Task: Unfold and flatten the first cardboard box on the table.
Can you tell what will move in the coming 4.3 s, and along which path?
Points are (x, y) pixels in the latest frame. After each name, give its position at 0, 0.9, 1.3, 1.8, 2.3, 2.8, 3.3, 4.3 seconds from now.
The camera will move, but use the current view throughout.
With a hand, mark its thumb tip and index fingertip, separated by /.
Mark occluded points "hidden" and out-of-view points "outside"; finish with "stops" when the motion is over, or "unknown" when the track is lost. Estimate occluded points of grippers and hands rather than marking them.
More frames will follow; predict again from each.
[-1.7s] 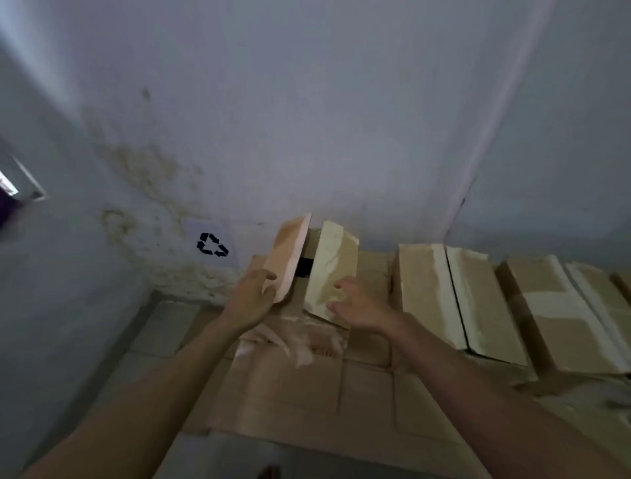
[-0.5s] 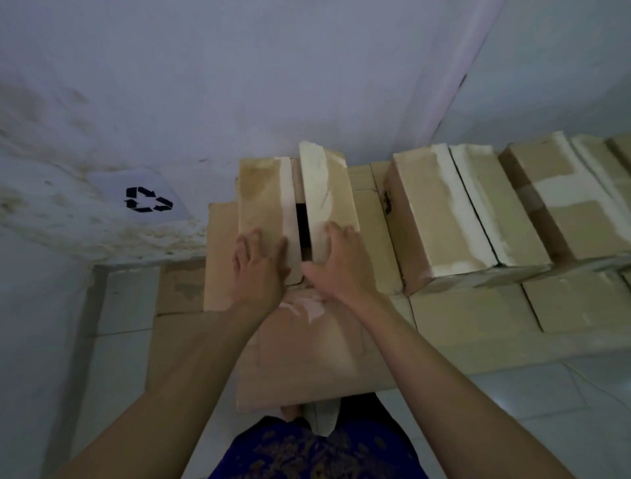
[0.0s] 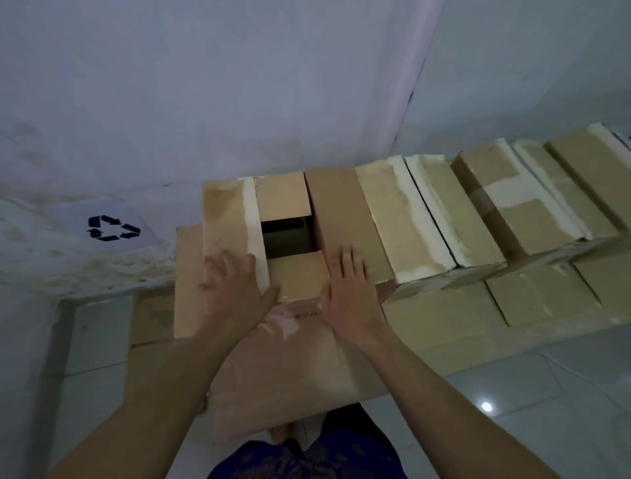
cardboard box with large white label: (288, 252) (250, 258) (260, 267) (260, 260) (268, 240) (274, 248) (265, 248) (221, 264)
left hand: (278, 284)/(250, 261) (167, 285)/(166, 272) (210, 294)/(202, 287) (236, 263)/(227, 241) (266, 196)/(263, 158) (297, 172)/(273, 171) (333, 234)/(314, 221) (251, 235)/(250, 234)
right hand: (329, 282)/(338, 249) (256, 244)/(278, 268) (268, 329)/(268, 304) (302, 238)/(303, 224) (317, 235)/(325, 198) (316, 216)/(323, 198) (338, 233)/(350, 238) (308, 267)/(316, 290)

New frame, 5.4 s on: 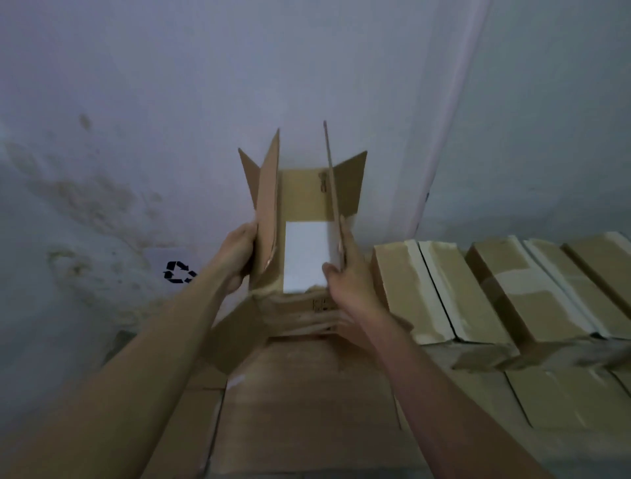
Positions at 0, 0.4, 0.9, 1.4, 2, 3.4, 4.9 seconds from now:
cardboard box with large white label: (301, 252) (292, 307) (297, 306) (285, 339) (288, 343) (283, 338) (71, 329)
left hand: (262, 222)/(276, 234) (250, 274)/(278, 287) (226, 306)/(236, 304) (204, 369)/(207, 358) (221, 411)/(219, 399) (239, 321)/(232, 284) (18, 319)/(26, 281)
right hand: (327, 260)/(344, 212) (316, 331)/(331, 300) (295, 346)/(315, 291) (294, 440)/(283, 397) (293, 448)/(288, 407) (327, 314)/(329, 287) (140, 315)/(143, 276)

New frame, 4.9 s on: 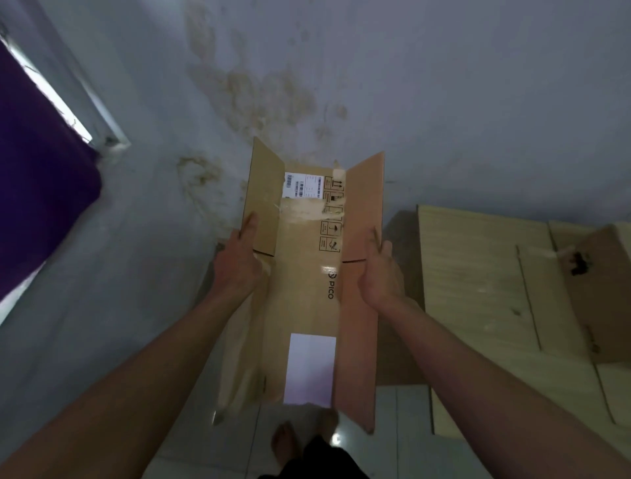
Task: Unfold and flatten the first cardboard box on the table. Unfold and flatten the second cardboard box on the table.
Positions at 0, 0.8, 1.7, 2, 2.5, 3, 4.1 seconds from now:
cardboard box with large white label: (306, 277) (290, 295) (296, 312) (295, 311) (300, 312) stops
cardboard box with UN 3481 mark: (598, 291) hidden hidden hidden hidden hidden (625, 277)
left hand: (248, 255)/(250, 211) (253, 287)/(261, 265) (269, 305)/(264, 294) (271, 300)/(267, 290) (296, 296)/(297, 289) (326, 265)/(328, 253) outside
right hand: (374, 272)/(375, 226) (331, 305)/(334, 279) (315, 321)/(326, 303) (313, 319)/(325, 302) (308, 311)/(320, 298) (348, 277)/(360, 252) outside

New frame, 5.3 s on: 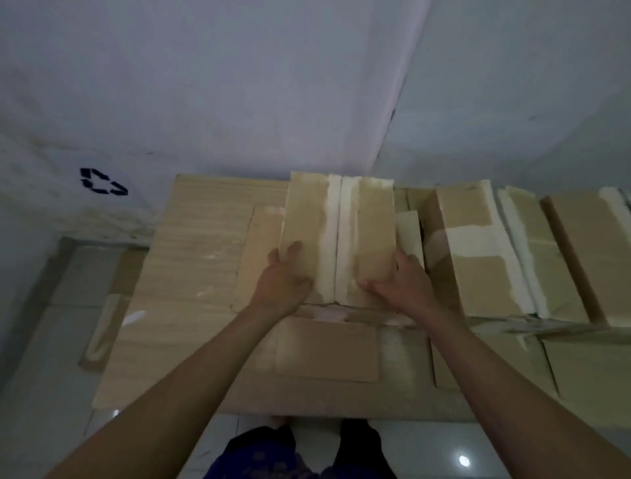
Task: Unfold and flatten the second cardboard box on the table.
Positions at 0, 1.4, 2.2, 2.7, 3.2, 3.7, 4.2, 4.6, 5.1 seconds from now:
cardboard box with UN 3481 mark: (338, 252) (329, 248) (301, 245) (299, 255) (303, 264) (307, 235) (310, 239) (307, 241) (293, 233)
left hand: (308, 279)/(299, 243) (298, 270)/(274, 241) (202, 271)/(206, 216) (248, 264)/(232, 257) (243, 274)/(239, 236) (315, 222)/(319, 183) (342, 183)/(327, 166) (378, 255)/(361, 243) (344, 231)/(343, 240)
right hand: (357, 283)/(386, 258) (389, 280)/(407, 257) (326, 274)/(319, 242) (297, 295)/(314, 300) (311, 289)/(319, 274) (346, 252)/(369, 210) (351, 231)/(368, 209) (386, 259)/(398, 259) (383, 248)/(369, 251)

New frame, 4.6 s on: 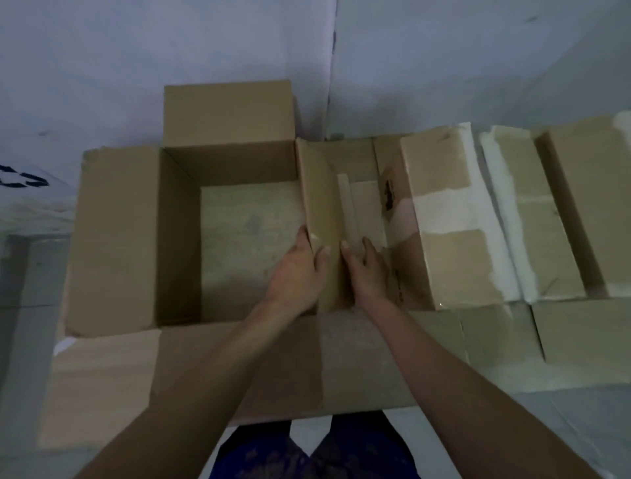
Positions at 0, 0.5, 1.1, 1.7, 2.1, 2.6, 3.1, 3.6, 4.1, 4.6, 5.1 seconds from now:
cardboard box with UN 3481 mark: (242, 235) (213, 233) (106, 218) (160, 350) (186, 389) (214, 353) (224, 326) (232, 303) (235, 301) (178, 322) outside
left hand: (328, 245)/(309, 228) (272, 229)/(276, 238) outside/(61, 147) (71, 368)/(139, 360) (53, 418)/(130, 398) (100, 457)/(124, 442) (133, 431)/(110, 399) (151, 312)/(137, 293) (148, 294)/(120, 282) (67, 306)/(41, 270) outside
right hand: (344, 242)/(362, 235) (334, 235)/(320, 237) (63, 146)/(186, 139) (106, 407)/(196, 320) (242, 403)/(224, 331) (261, 448)/(220, 410) (245, 422)/(238, 377) (272, 308)/(284, 269) (289, 278)/(312, 250) (232, 276)/(267, 224) (15, 330)/(79, 213)

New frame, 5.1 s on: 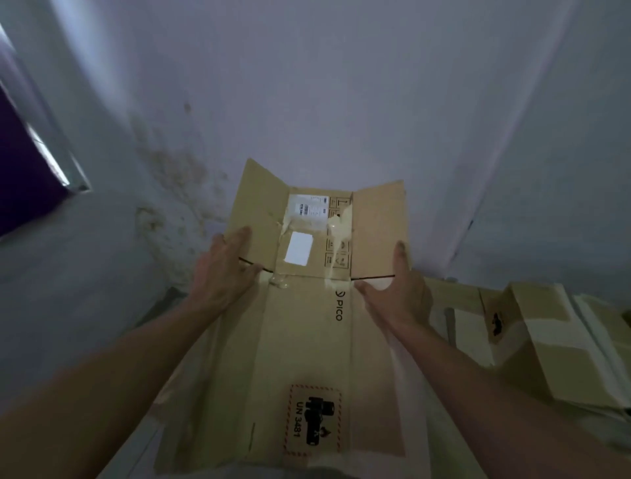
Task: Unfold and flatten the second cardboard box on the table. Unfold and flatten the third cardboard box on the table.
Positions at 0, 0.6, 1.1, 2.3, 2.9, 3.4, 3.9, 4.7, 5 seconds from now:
cardboard box with UN 3481 mark: (309, 301) (229, 294) (208, 309) (231, 384) (233, 383) stops
left hand: (262, 264)/(248, 228) (130, 249)/(119, 217) (124, 250)/(125, 230) (194, 334)/(202, 323) (205, 340)/(209, 328) (206, 325)/(212, 319) (180, 266)/(190, 257) (177, 255)/(196, 236) (279, 272)/(291, 248)
right hand: (358, 276)/(407, 241) (219, 264)/(266, 233) (194, 272)/(226, 249) (238, 356)/(253, 341) (235, 357)/(245, 346) (214, 341)/(228, 332) (206, 284)/(222, 272) (223, 286)/(255, 253) (333, 323)/(364, 277)

